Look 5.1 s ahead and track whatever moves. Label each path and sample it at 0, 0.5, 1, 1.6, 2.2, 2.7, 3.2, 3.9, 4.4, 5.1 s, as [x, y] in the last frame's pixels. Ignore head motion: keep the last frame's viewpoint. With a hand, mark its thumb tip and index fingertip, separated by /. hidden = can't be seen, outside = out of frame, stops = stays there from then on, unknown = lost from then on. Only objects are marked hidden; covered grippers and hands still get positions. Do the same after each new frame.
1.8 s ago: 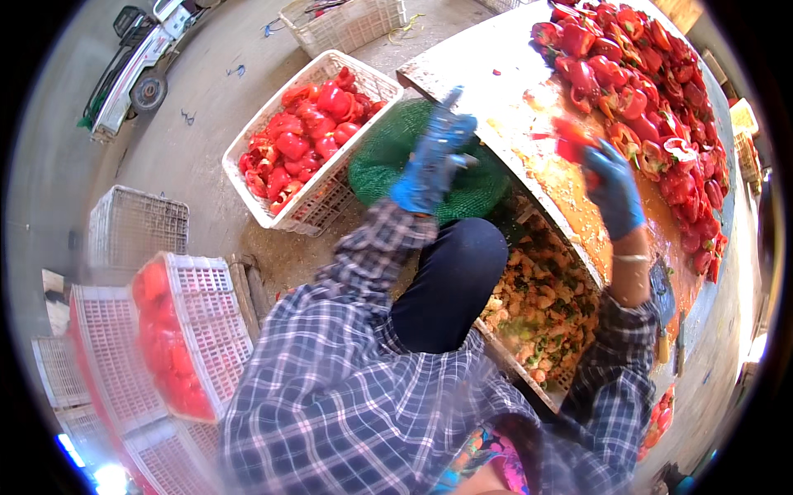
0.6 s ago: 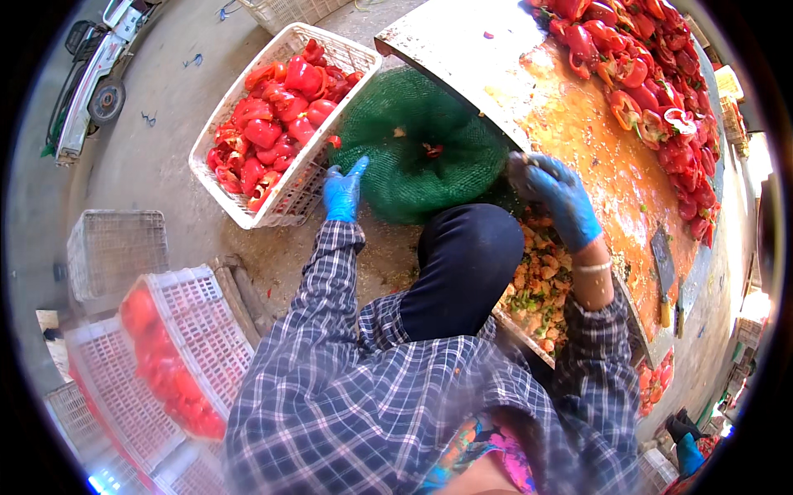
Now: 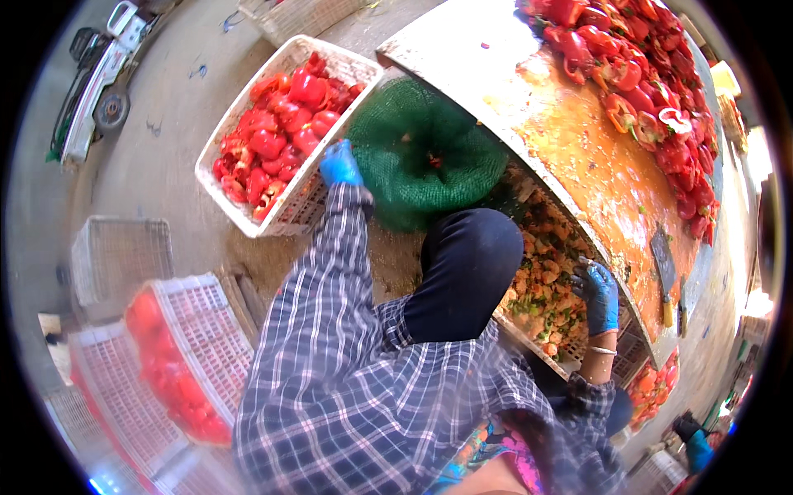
orange-red pepper half: [647, 130] [647, 130] [630, 162] [617, 290] [615, 284] [603, 277] [608, 254] [637, 324] [604, 460] hidden
left hand: [341, 144]/[341, 143] [299, 114]/[281, 98] [543, 153]/[543, 134] [620, 283]/[625, 272] [616, 276]/[616, 270] [608, 261]/[607, 258] [605, 214]/[608, 226] [615, 279]/[615, 267] [579, 250]/[574, 248] [625, 267]/[617, 271]
right hand: [590, 267]/[581, 260] [631, 166]/[631, 144] [613, 170]/[619, 163] [600, 289]/[592, 284] [590, 293]/[589, 277] [584, 279]/[586, 270] [608, 284]/[621, 268] [623, 332]/[631, 318] [603, 464]/[604, 463] [687, 194]/[697, 191]

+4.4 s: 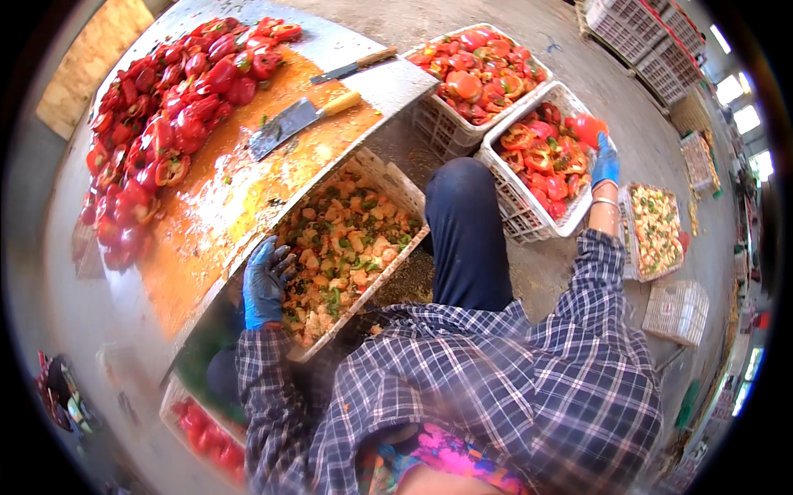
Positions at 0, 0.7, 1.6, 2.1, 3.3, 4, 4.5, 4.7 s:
red pepper half: hidden [216, 58] [236, 266] [264, 281] [218, 309] [234, 303] [225, 292] [233, 322]
large red pepper piece: hidden hidden hidden hidden hidden [224, 99] [184, 237] [209, 257]
left hand: [266, 245]/[272, 238] [225, 273]/[243, 262] [203, 254]/[208, 220] [233, 260]/[247, 235] [190, 293]/[201, 282] [209, 281]/[216, 260] [172, 265]/[177, 223] [187, 294]/[191, 231]
right hand: [594, 134]/[594, 127] [214, 68]/[220, 42] [251, 278]/[236, 243] [268, 297]/[252, 283] [235, 122]/[226, 107] [239, 97]/[221, 94] [222, 240]/[199, 219] [227, 257]/[216, 253]

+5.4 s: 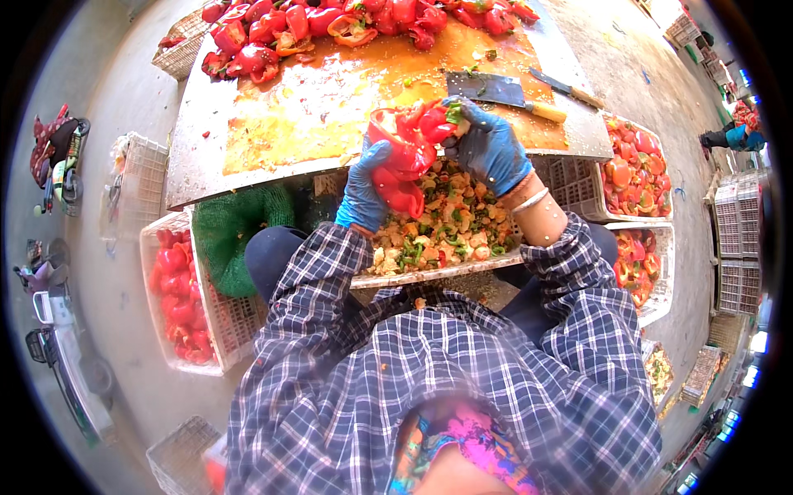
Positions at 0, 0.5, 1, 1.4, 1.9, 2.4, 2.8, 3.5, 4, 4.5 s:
red pepper half: [399, 193] [399, 192] [407, 201] [393, 202] [415, 213] [111, 233] hidden hidden hidden hidden
large red pepper piece: [406, 134] [394, 130] [386, 127] [378, 128] [415, 149] [110, 203] hidden hidden hidden hidden
split red pepper: hidden hidden hidden hidden hidden [423, 29] [423, 29] [423, 29] [429, 36] [404, 95]
left hand: [384, 145]/[397, 123] [373, 148]/[403, 129] [398, 157]/[400, 136] [386, 160]/[396, 146] [429, 187]/[406, 134] [131, 218]/[119, 210] [129, 256]/[103, 261] [362, 169]/[355, 125] [383, 126]/[377, 117] [357, 97]/[354, 88]
right hand: [467, 103]/[447, 99] [435, 147]/[440, 123] [421, 168]/[412, 158] [461, 138]/[464, 122] [428, 138]/[422, 150] [490, 135]/[484, 119] [447, 57]/[471, 41] [438, 46]/[446, 32] [436, 51]/[430, 42] [447, 101]/[430, 79]

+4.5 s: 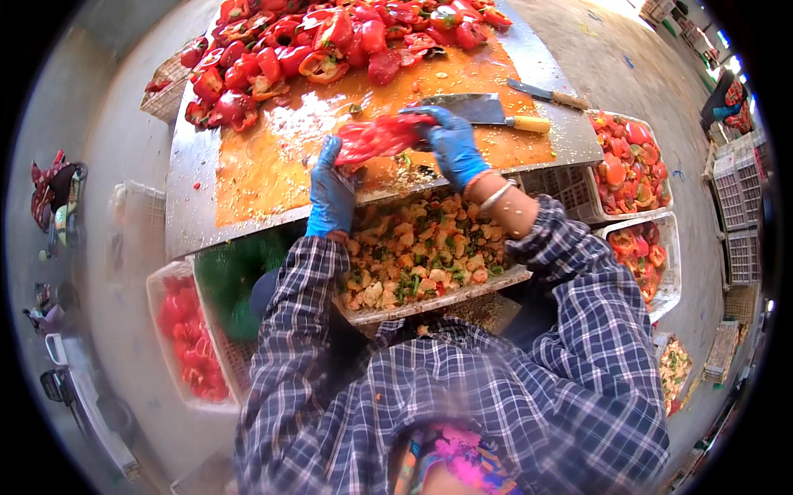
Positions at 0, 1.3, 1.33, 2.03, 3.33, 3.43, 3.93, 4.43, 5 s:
split red pepper: [378, 136] [385, 147] [384, 145] [131, 316] hidden hidden hidden hidden hidden
small red pepper piece: [384, 67] [384, 67] [384, 67] [384, 67] [352, 196] [354, 198] [360, 187] [342, 186] hidden
glossy red pepper half: hidden hidden hidden [419, 44] [392, 72] [386, 76] [389, 110] [336, 167] [342, 177]
left hand: [335, 140]/[334, 127] [345, 153]/[334, 144] [346, 151]/[339, 142] [118, 305]/[114, 301] [334, 165]/[343, 157] [335, 163]/[345, 157] [333, 156]/[351, 158] [310, 157]/[337, 152] [318, 165]/[316, 154]
right hand: [425, 132]/[405, 111] [444, 120]/[443, 108] [439, 124]/[436, 110] [413, 74]/[403, 58] [386, 68]/[387, 61] [390, 65]/[393, 69] [378, 97]/[395, 83] [351, 155]/[339, 146] [431, 92]/[432, 86]

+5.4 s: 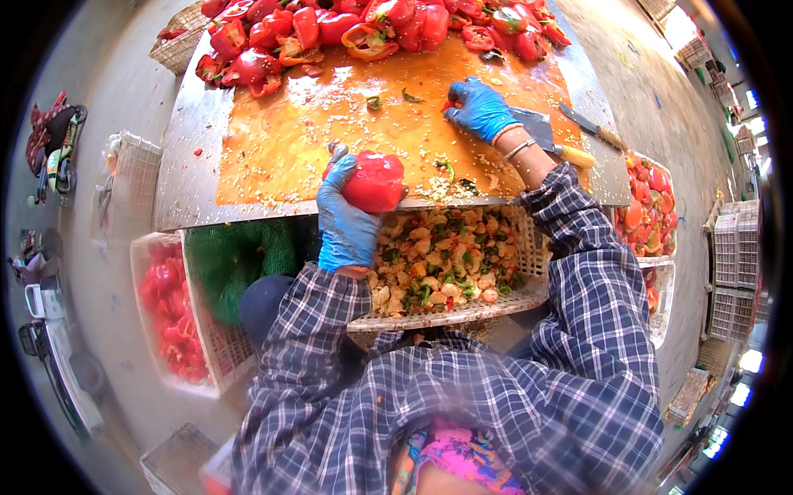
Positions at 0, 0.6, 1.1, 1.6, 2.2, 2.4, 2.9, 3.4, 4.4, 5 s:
glossy red pepper half: [373, 182] [340, 185] [159, 289] hidden hidden hidden hidden hidden hidden hidden
tiny red pepper scrap: [447, 108] [216, 239] hidden hidden hidden hidden hidden hidden hidden hidden
red pepper wedge: hidden hidden hidden hidden [312, 99] [383, 91] [414, 206] [418, 210] [352, 227] [371, 228]
red pepper half with green stem: hidden hidden hidden hidden [290, 80] [342, 77] [371, 78] [371, 78] [371, 78] [383, 168]
left hand: [344, 156]/[356, 148] [304, 165]/[313, 144] [144, 296]/[145, 280] [167, 332]/[171, 326] [183, 271]/[181, 252] [195, 243]/[204, 208] [386, 162]/[410, 144] [425, 217]/[429, 158] [337, 187]/[339, 171] [370, 180]/[359, 155]
right hand: [449, 106]/[453, 100] [325, 165]/[327, 155] [178, 248]/[169, 240] [302, 149]/[299, 142] [326, 101]/[328, 104] [393, 82]/[394, 88] [435, 225]/[432, 203] [430, 225]/[438, 212] [424, 121]/[411, 101] [389, 187]/[387, 171]

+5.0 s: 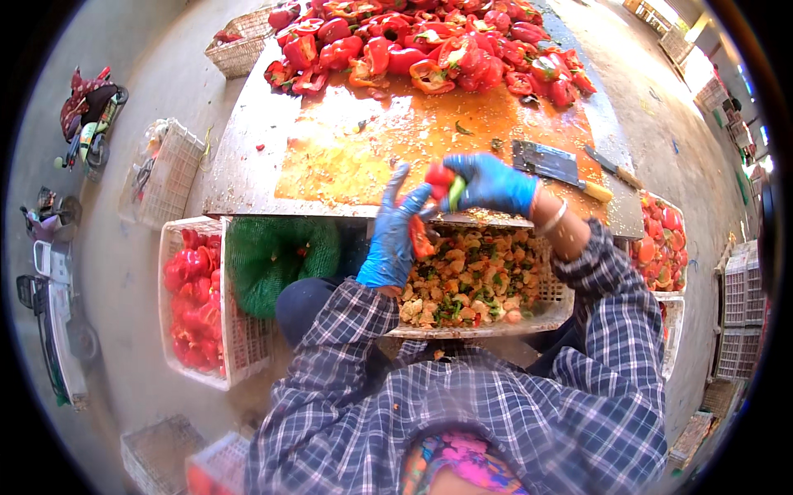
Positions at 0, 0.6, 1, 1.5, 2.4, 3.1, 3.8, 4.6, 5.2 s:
red pepper wedge: [420, 238] [469, 262] [475, 245] [326, 218] hidden hidden hidden hidden hidden
red pepper half with green stem: [442, 182] [482, 238] [482, 209] [322, 171] hidden hidden hidden hidden hidden
red-orange pepper half with green patch: [429, 77] [429, 77] [429, 77] [429, 77] [437, 79] [503, 269] [484, 256] [486, 267] [467, 236]
left hand: [426, 193]/[414, 172] [465, 217]/[477, 203] [456, 216]/[473, 197] [293, 195]/[302, 166] [270, 228]/[254, 197] [508, 237]/[510, 228] [475, 212]/[482, 207] [495, 224]/[494, 223] [450, 193]/[462, 193]
right hand: [442, 201]/[440, 188] [476, 225]/[487, 207] [543, 205]/[526, 192] [501, 204]/[496, 187] [443, 98]/[441, 90] [498, 264]/[483, 252] [481, 230]/[472, 231] [483, 248]/[470, 242] [535, 196]/[522, 191]

